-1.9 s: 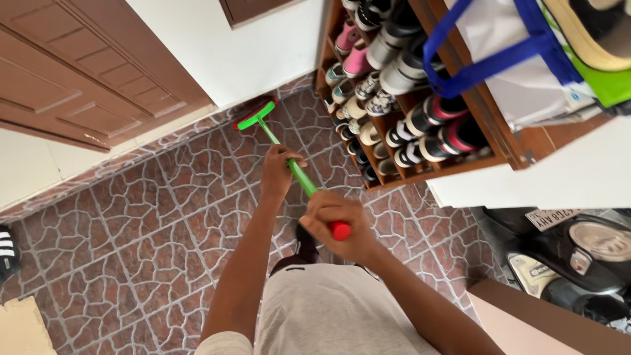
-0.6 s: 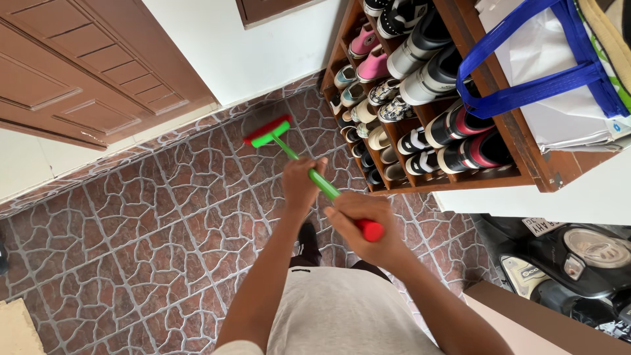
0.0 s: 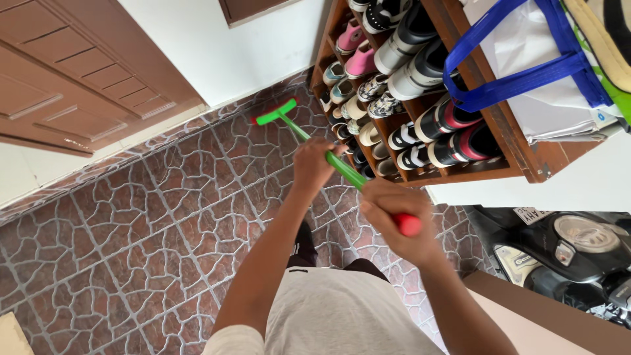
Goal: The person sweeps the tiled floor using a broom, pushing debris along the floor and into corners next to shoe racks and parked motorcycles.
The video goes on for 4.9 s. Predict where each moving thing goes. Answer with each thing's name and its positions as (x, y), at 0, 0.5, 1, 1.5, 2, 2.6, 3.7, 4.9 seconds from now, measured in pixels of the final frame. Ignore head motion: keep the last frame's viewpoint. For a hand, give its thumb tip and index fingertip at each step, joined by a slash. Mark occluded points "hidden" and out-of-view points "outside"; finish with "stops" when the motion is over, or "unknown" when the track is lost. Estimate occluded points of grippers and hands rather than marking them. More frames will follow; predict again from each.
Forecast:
green broom with red bristles: (330, 158) (351, 144) (336, 104) (352, 133) (391, 214) (351, 231) (339, 231) (271, 181)
left hand: (346, 147)/(329, 159) (367, 143)/(352, 157) (352, 111)/(338, 121) (360, 132)/(349, 140) (393, 197)/(382, 206) (357, 207)/(345, 210) (344, 203)/(334, 210) (290, 163)/(286, 178)
right hand: (362, 203)/(377, 220) (385, 165)/(395, 182) (356, 135)/(367, 146) (384, 152)/(390, 167) (443, 255)/(442, 261) (392, 298)/(410, 305) (408, 331)/(406, 313) (317, 214)/(323, 232)

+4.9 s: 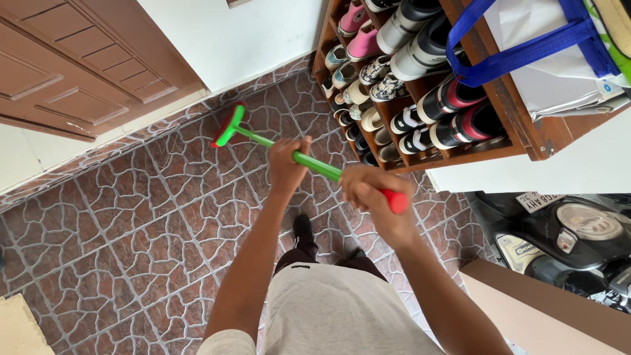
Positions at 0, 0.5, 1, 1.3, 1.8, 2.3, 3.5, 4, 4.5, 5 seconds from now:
green broom with red bristles: (298, 157) (309, 174) (414, 209) (434, 205) (331, 127) (352, 129) (406, 152) (484, 188) (451, 187) (557, 192)
left hand: (311, 142)/(306, 158) (323, 158)/(310, 175) (419, 194)/(409, 203) (434, 190)/(411, 203) (338, 123)/(327, 133) (364, 133)/(347, 143) (404, 159)/(384, 166) (473, 185)/(449, 191) (442, 190)/(431, 188) (537, 201)/(527, 206)
right hand: (359, 188)/(362, 208) (352, 199)/(350, 217) (484, 243)/(478, 268) (544, 266)/(535, 290) (397, 170)/(397, 183) (407, 166)/(395, 170) (501, 194)/(485, 222) outside/(630, 292) (583, 227)/(565, 252) outside/(630, 240)

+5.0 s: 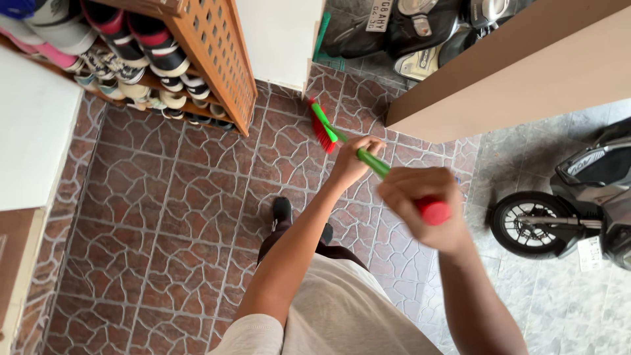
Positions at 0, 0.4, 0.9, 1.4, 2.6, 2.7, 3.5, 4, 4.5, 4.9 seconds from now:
green broom with red bristles: (362, 154) (388, 136) (350, 95) (395, 110) (337, 211) (314, 226) outside outside outside outside
left hand: (382, 143)/(383, 149) (400, 144)/(401, 142) (365, 109)/(358, 105) (406, 129)/(407, 132) (352, 190)/(339, 210) (329, 200)/(319, 220) (247, 311)/(252, 316) outside (226, 313)/(234, 315) (220, 304)/(227, 309)
right hand: (398, 191)/(393, 201) (525, 103)/(538, 142) (324, 130)/(343, 140) (571, 94)/(566, 130) (484, 203)/(491, 211) (443, 210)/(454, 213) outside outside outside outside

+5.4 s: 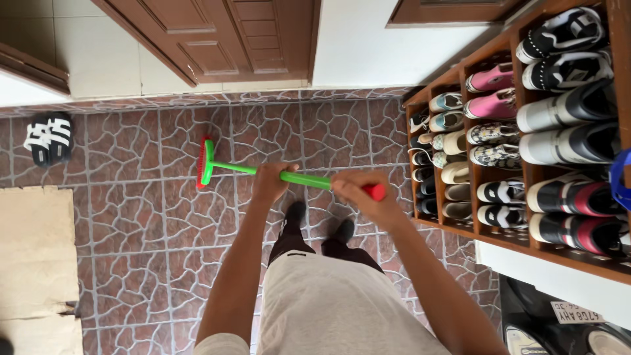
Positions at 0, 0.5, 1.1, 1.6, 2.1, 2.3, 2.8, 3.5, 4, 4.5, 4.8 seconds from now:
green broom with red bristles: (286, 176) (322, 161) (237, 150) (280, 152) (272, 152) (264, 157) (310, 159) (320, 173) (328, 169) (308, 160) (325, 165)
left hand: (296, 168)/(296, 166) (344, 156)/(340, 163) (257, 145)/(252, 151) (307, 147)/(307, 151) (302, 159)/(293, 157) (283, 154)/(281, 153) (332, 157)/(337, 157) (336, 166)/(340, 165) (344, 174)/(349, 168) (326, 155)/(330, 155) (343, 163)/(346, 165)
right hand: (340, 184)/(339, 196) (357, 187)/(377, 206) (280, 148)/(277, 154) (286, 174)/(292, 184) (345, 155)/(359, 184) (320, 160)/(319, 176) (334, 179)/(333, 191) (373, 190)/(367, 204) (404, 208)/(406, 229) (342, 190)/(336, 198) (374, 202)/(374, 223)

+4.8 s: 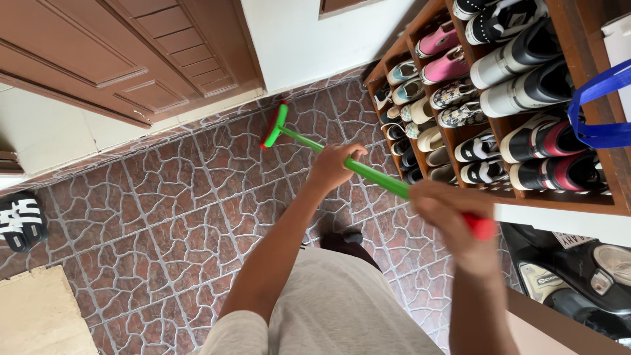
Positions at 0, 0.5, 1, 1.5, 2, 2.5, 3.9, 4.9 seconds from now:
green broom with red bristles: (349, 163) (328, 175) (365, 162) (287, 149) (238, 134) (296, 123) (288, 117) (260, 123)
left hand: (359, 154)/(363, 154) (336, 164)/(339, 162) (380, 153)/(386, 148) (308, 153)/(303, 150) (257, 125)/(246, 118) (318, 114)/(316, 114) (314, 109)/(316, 112) (283, 114)/(285, 123)
right hand: (424, 200)/(426, 221) (409, 180)/(426, 204) (408, 214)/(431, 231) (406, 104)/(409, 129) (289, 93)/(294, 118) (328, 107)/(329, 136) (307, 122)/(325, 145) (286, 122)/(292, 139)

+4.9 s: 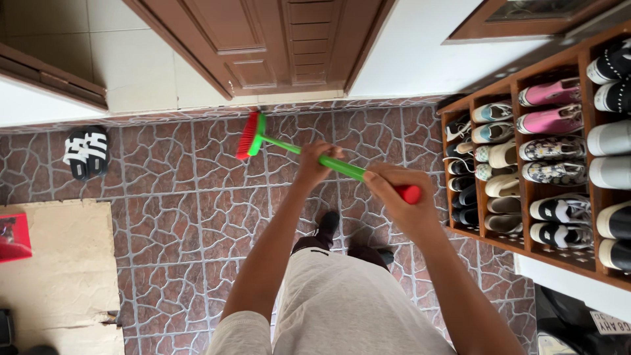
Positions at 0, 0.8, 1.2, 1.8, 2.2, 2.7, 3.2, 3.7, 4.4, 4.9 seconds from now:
green broom with red bristles: (324, 160) (362, 187) (383, 186) (439, 195) (398, 197) (423, 143) (419, 72) (462, 32) outside outside
left hand: (340, 150)/(339, 156) (370, 170)/(368, 179) (391, 172)/(388, 178) (441, 178)/(432, 188) (400, 181)/(396, 183) (434, 137)/(426, 145) (425, 77)/(413, 88) (460, 55)/(443, 63) (466, 25)/(450, 36) (470, 29)/(453, 40)
right hand: (369, 176)/(370, 192) (472, 193)/(484, 217) (465, 205)/(461, 222) (614, 244)/(605, 265) (509, 173)/(518, 210) (504, 159)/(502, 185) (516, 68)/(503, 94) (604, 17)/(584, 53) outside outside/(585, 4)

